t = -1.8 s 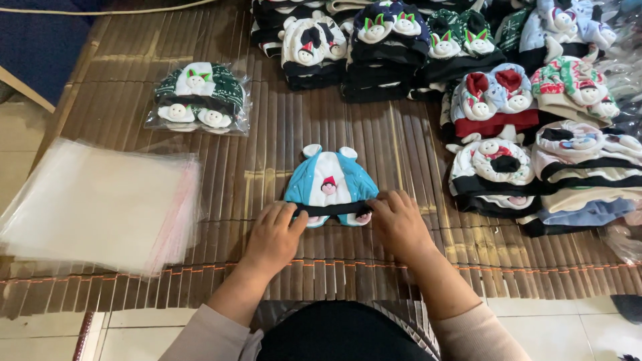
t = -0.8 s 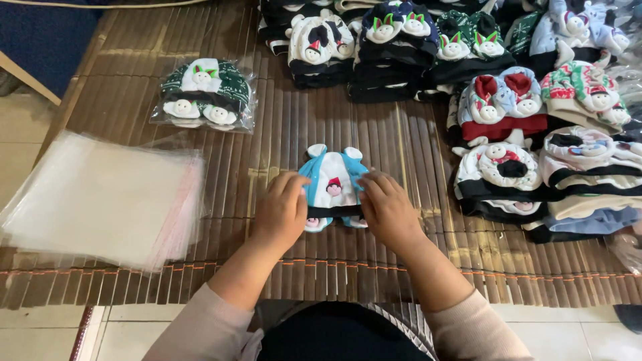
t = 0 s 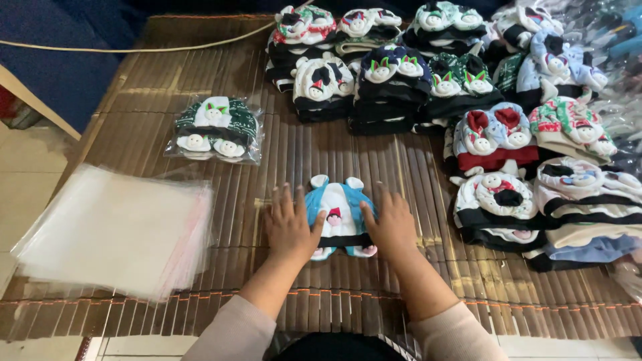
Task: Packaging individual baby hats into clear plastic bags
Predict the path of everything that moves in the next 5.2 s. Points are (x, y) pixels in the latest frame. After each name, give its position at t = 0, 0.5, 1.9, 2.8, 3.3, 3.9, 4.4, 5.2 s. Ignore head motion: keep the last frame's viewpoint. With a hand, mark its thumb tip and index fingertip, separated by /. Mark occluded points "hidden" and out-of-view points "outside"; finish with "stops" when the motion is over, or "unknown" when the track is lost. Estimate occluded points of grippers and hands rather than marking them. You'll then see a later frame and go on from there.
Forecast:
turquoise and white baby hat set: (338, 217) (338, 224) (376, 227) (417, 236) (409, 238) (410, 238) (372, 282) (384, 252)
clear plastic bag: hidden hidden (122, 235) (308, 210) (312, 212) (305, 201) (309, 197) (333, 204)
left hand: (325, 214)/(299, 190) (320, 224)/(295, 225) (191, 269)/(172, 262) (347, 257)/(348, 257) (330, 270)/(333, 263) (314, 250)/(316, 244) (308, 243)/(313, 234) (330, 252)/(342, 245)
right hand: (359, 205)/(378, 187) (359, 233)/(375, 221) (377, 238)/(387, 215) (419, 248)/(431, 224) (413, 266)/(427, 232) (425, 271)/(430, 236) (409, 311)/(390, 268) (396, 280)/(417, 249)

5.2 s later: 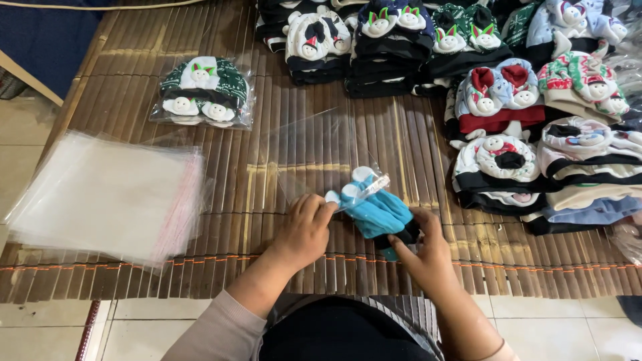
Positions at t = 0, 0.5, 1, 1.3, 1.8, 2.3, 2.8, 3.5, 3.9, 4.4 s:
turquoise and white baby hat set: (378, 214) (362, 207) (359, 196) (353, 188) (353, 184) (348, 179) (329, 164) (333, 178) stops
clear plastic bag: (326, 165) (335, 167) (345, 180) (341, 177) (341, 172) (338, 169) (332, 168) (338, 181) (337, 183) (335, 189)
left hand: (323, 215)/(335, 206) (344, 212)/(348, 215) (369, 227)/(371, 214) (366, 221)/(377, 203) (365, 220)/(369, 202) (365, 226)/(375, 209) (354, 223)/(362, 210) (356, 247)/(366, 230) (350, 242)/(359, 221) (357, 246)/(363, 225)
right hand: (390, 241)/(412, 210) (367, 242)/(395, 217) (364, 228)/(383, 223) (368, 215)/(375, 209) (375, 229)/(367, 218) (370, 218)/(362, 204) (343, 198)/(334, 180) (328, 220)/(314, 197) (333, 222)/(328, 192) (324, 218)/(318, 188)

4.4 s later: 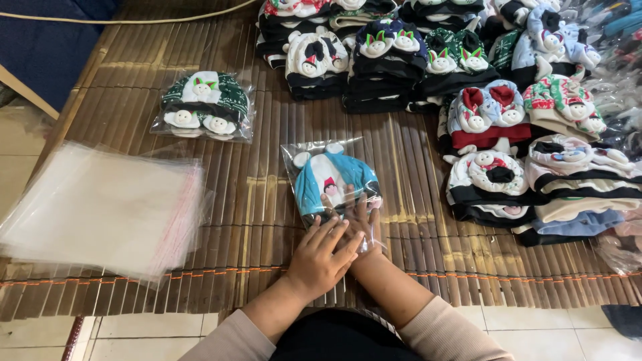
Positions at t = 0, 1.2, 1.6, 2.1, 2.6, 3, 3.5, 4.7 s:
clear plastic bag: (334, 198) (334, 202) (335, 198) (333, 197) (332, 196) (329, 199) (335, 200) (345, 208)
left hand: (357, 253)/(364, 232) (289, 192)/(284, 178) (303, 194)/(283, 173) (344, 225)/(322, 178) (341, 229)/(322, 178) (298, 218)/(269, 211) (296, 215)/(278, 205) (297, 234)/(290, 216)
right hand: (322, 226)/(317, 197) (314, 230)/(320, 198) (345, 276)/(345, 235) (349, 202)/(345, 173) (347, 206)/(346, 175) (373, 212)/(380, 192) (381, 204)/(384, 183) (389, 240)/(387, 219)

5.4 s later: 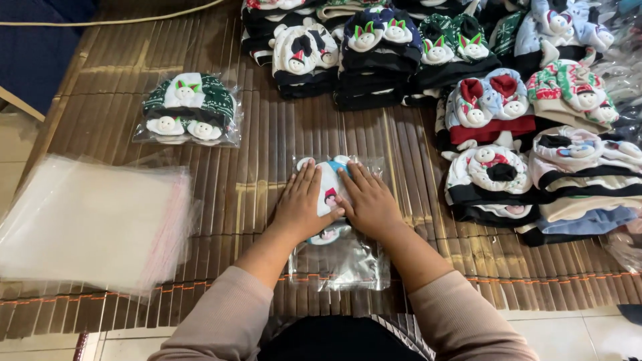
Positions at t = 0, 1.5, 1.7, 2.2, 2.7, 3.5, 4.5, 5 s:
turquoise and white baby hat set: (334, 197) (335, 195) (335, 196) (338, 201) (343, 201) (337, 199) (341, 203) (344, 208)
clear plastic bag: (338, 221) (342, 214) (342, 214) (344, 215) (352, 214) stops
left hand: (340, 212)/(318, 168) (353, 288)/(356, 248) (356, 265)/(352, 260) (368, 253)/(369, 243) (335, 166)/(340, 157) (331, 164)/(335, 152) (331, 167)/(331, 151) (331, 166)/(331, 145)
right hand: (338, 198)/(339, 169) (390, 218)/(397, 198) (400, 228)/(402, 219) (376, 277)/(367, 256) (368, 246)/(356, 220) (344, 242)/(349, 207) (330, 244)/(336, 210) (329, 254)/(349, 216)

